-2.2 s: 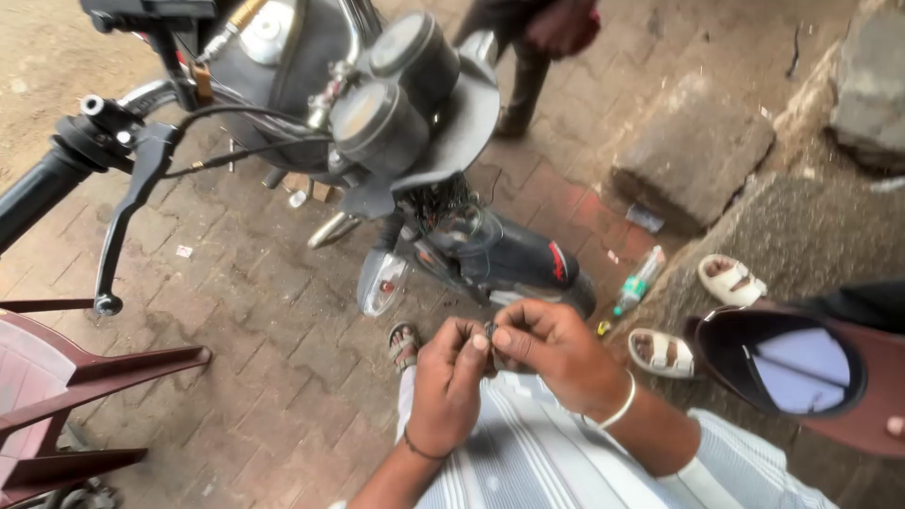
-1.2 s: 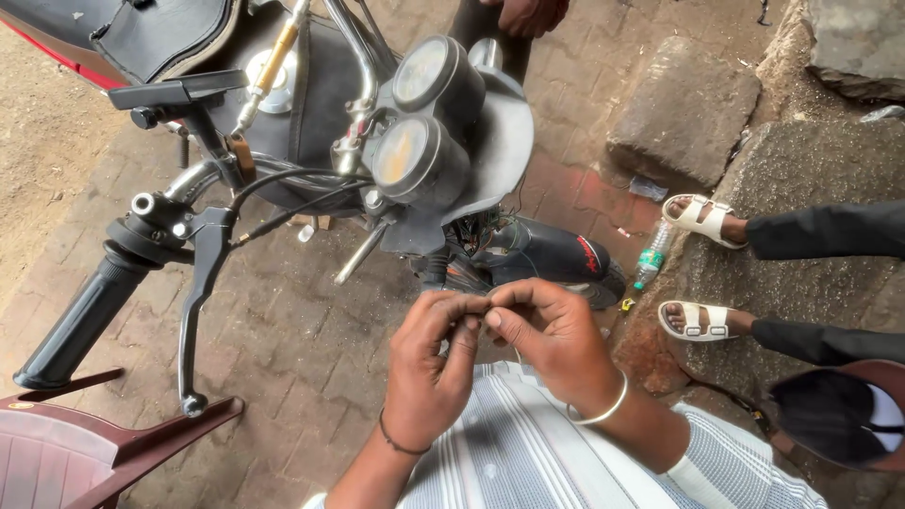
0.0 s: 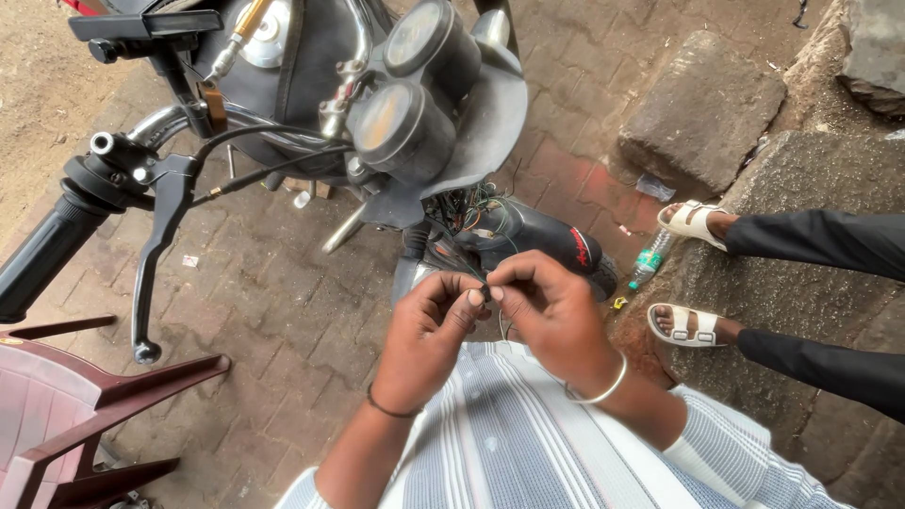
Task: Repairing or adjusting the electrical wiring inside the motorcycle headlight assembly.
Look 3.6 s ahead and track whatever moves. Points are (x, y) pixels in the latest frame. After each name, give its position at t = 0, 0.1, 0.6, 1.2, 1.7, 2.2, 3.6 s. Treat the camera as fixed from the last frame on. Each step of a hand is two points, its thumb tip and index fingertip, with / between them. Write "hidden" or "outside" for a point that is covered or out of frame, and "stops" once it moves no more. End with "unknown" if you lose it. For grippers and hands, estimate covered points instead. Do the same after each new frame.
thin green wire: (486, 294) (489, 295) (502, 308) (519, 318) (510, 333) (526, 326) (526, 324)
left hand: (478, 298)/(484, 295) (486, 299)/(488, 294) (497, 314)/(496, 307) (513, 317)/(510, 314) (501, 338)/(499, 334) (517, 327)/(512, 327) (519, 324)/(513, 325)
right hand: (497, 295)/(494, 283) (501, 297)/(493, 285) (512, 312)/(512, 296) (531, 319)/(535, 312) (520, 342)/(520, 328) (541, 325)/(537, 318) (540, 325)/(543, 318)

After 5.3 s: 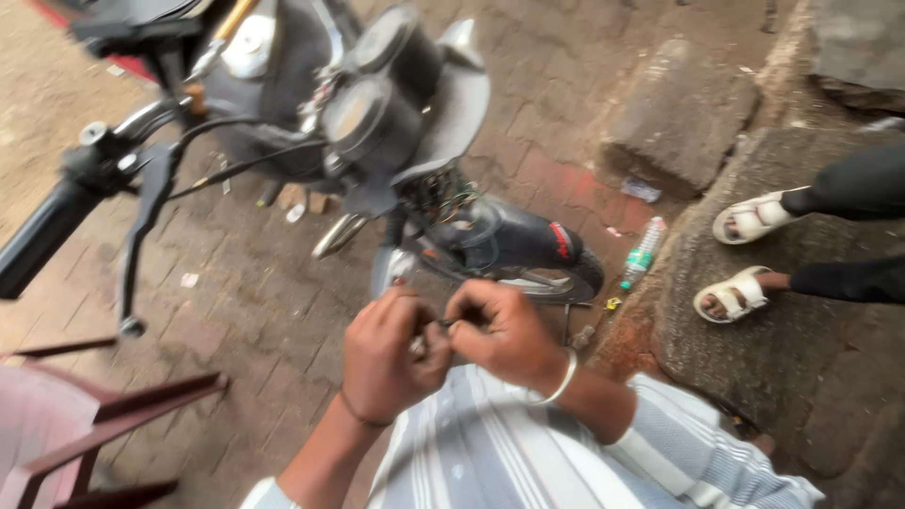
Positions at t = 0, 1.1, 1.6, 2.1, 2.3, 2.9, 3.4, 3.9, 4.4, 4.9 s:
black electrical tape roll: hidden hidden (416, 191) (418, 276) (441, 294) (581, 363) (613, 335) (590, 333) (523, 319) (539, 289)
thin green wire: (443, 324) hidden hidden hidden hidden (505, 256) (505, 256) (505, 256) (513, 374) (526, 354)
right hand: (457, 327)/(456, 324) (455, 170)/(458, 129) (412, 209)/(412, 173) (430, 310)/(429, 290) (458, 330)/(451, 316) (576, 395)/(572, 376) (603, 346)/(600, 348) (577, 339)/(578, 348) (513, 319)/(513, 323) (529, 292)/(535, 298)

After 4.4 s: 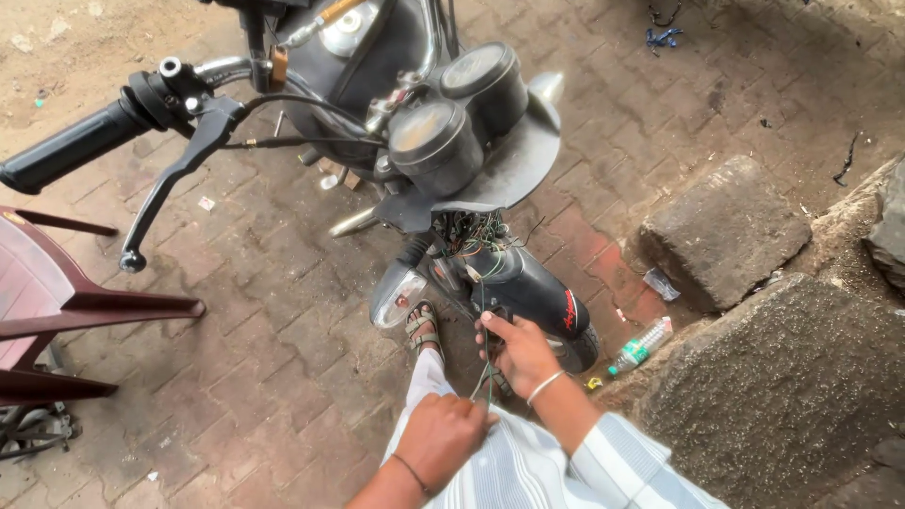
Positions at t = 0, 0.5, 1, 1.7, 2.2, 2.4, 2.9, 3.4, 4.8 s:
black electrical tape roll: (496, 320) (520, 298) (527, 293) (572, 300) (590, 311) (587, 317) (584, 317) (465, 224) (474, 218)
thin green wire: (486, 365) (504, 353) (503, 350) (527, 281) (548, 289) (545, 294) (554, 286) hidden hidden
black sleeved wiring harness: (452, 283) (452, 283) (452, 283) (452, 283) (488, 315) (485, 318) (476, 307) (434, 297) (489, 284)
left hand: (494, 423)/(474, 420) (500, 395)/(479, 401) (483, 376)/(465, 391) (457, 339)/(447, 312) (460, 272)/(453, 253) (455, 229)/(456, 228) (436, 234)/(442, 232) (422, 234)/(436, 228) (453, 245)/(454, 224)
right hand: (488, 316)/(486, 320) (510, 298)/(514, 305) (516, 289)/(520, 296) (560, 303)/(559, 304) (573, 325)/(573, 319) (572, 330)/(573, 324) (574, 317)/(583, 311) (450, 229)/(457, 207) (477, 234)/(474, 215)

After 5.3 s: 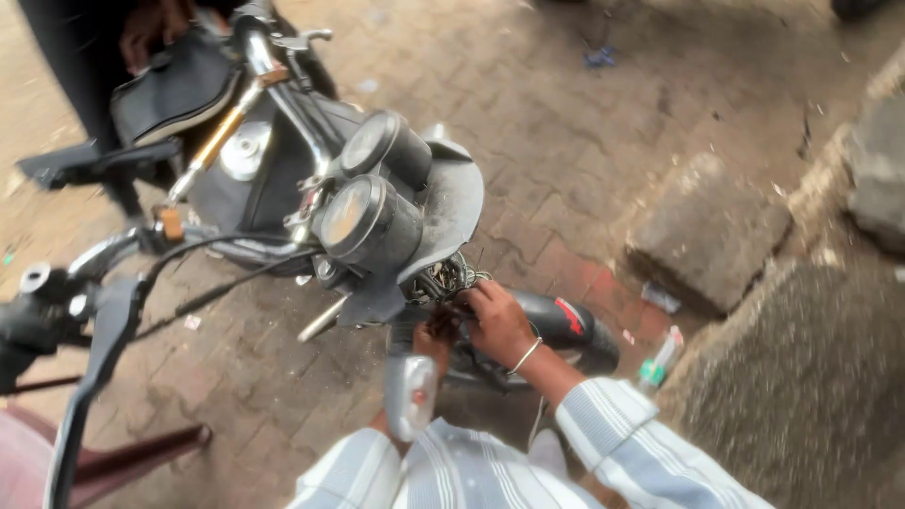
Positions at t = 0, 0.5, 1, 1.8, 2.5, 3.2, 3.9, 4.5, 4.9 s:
black electrical tape roll: (464, 305) (470, 292) (472, 312) (484, 314) (492, 326) (496, 327) (488, 325) hidden hidden
black sleeved wiring harness: (447, 318) (443, 298) (437, 297) (469, 312) (483, 334) (486, 330) (480, 327) (480, 322) (483, 315)
left hand: (453, 320)/(457, 313) (460, 291)/(458, 289) (448, 303)/(449, 297) (471, 325)/(491, 306) (522, 316)/(524, 295) (493, 312)/(512, 288) (492, 311)/(504, 293) (483, 304)/(491, 284) (485, 298)/(483, 296)
right hand: (473, 315)/(464, 296) (458, 296)/(461, 284) (475, 315)/(468, 325) (481, 308)/(475, 310) (490, 318)/(480, 309) (492, 318)/(485, 304) (488, 316)/(482, 301) (483, 297)/(477, 300) (488, 295)/(486, 298)

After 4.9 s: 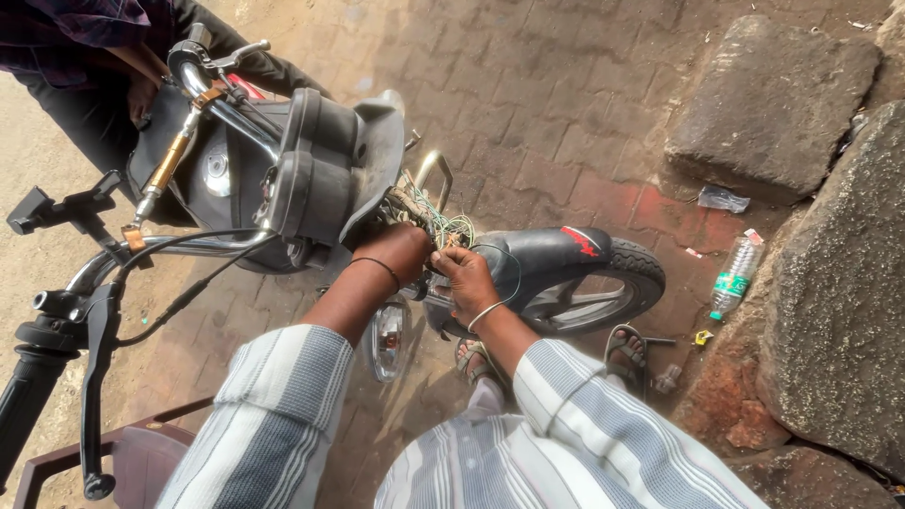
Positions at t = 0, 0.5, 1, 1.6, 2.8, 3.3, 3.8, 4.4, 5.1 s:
black electrical tape roll: hidden hidden (437, 287) (434, 266) (431, 317) (424, 310) (416, 288) (411, 279) (391, 272)
black sleeved wiring harness: (427, 276) (427, 274) (427, 270) (418, 268) (428, 311) (439, 302) (444, 302) (446, 302) (438, 296)
left hand: (421, 259)/(423, 258) (418, 258)/(413, 249) (414, 263)/(414, 255) (391, 271)/(412, 268) (411, 285)/(421, 280) (420, 302)/(428, 289) (425, 293)/(427, 282) (424, 290)/(424, 280) (428, 279)/(420, 274)
right hand: (434, 256)/(435, 259) (433, 254)/(432, 254) (428, 281)/(426, 277) (434, 283)/(430, 260) (432, 344)/(434, 306) (423, 328)/(410, 296) (424, 292)/(403, 261) (418, 281)/(402, 249) (411, 294)/(392, 268)

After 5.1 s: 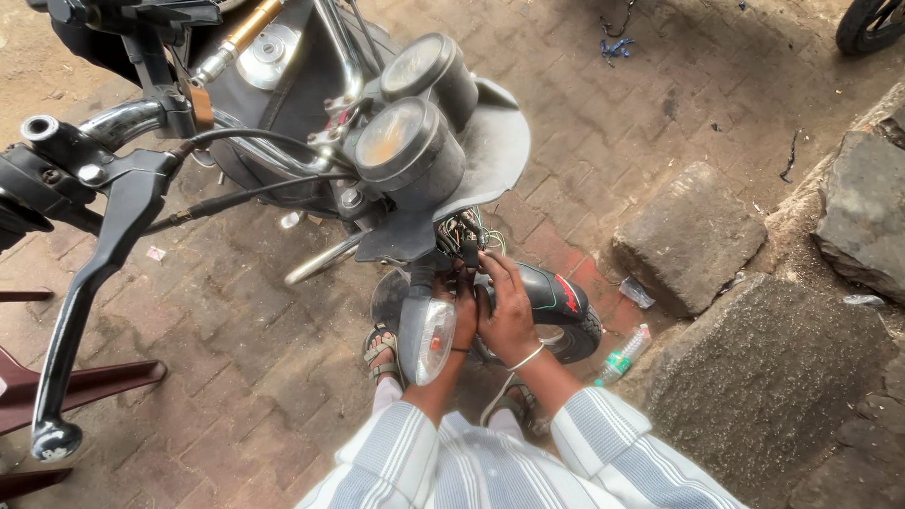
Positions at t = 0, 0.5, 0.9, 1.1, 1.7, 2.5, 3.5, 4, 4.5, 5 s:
black electrical tape roll: (472, 257) (466, 273) (474, 273) (484, 282) (479, 279) (489, 327) (484, 282) (470, 282) (471, 286) (452, 283)
black sleeved wiring harness: (471, 297) (464, 312) (469, 317) (473, 308) (464, 288) (471, 314) (466, 310) (452, 279) (449, 277) (436, 273)
left hand: (467, 275)/(457, 266) (462, 284)/(456, 278) (460, 291)/(457, 290) (458, 292)/(457, 296) (470, 292)/(468, 292) (475, 331)/(471, 321) (438, 277)/(451, 271) (428, 291)/(431, 277) (412, 316)/(413, 300) (417, 294)/(415, 277)
right hand: (482, 288)/(481, 254) (465, 298)/(473, 278) (467, 288)/(460, 276) (478, 287)/(475, 273) (469, 279)/(465, 269) (481, 335)/(483, 299) (484, 320)/(495, 271) (475, 299)/(471, 266) (461, 297)/(461, 267) (454, 300)/(446, 267)

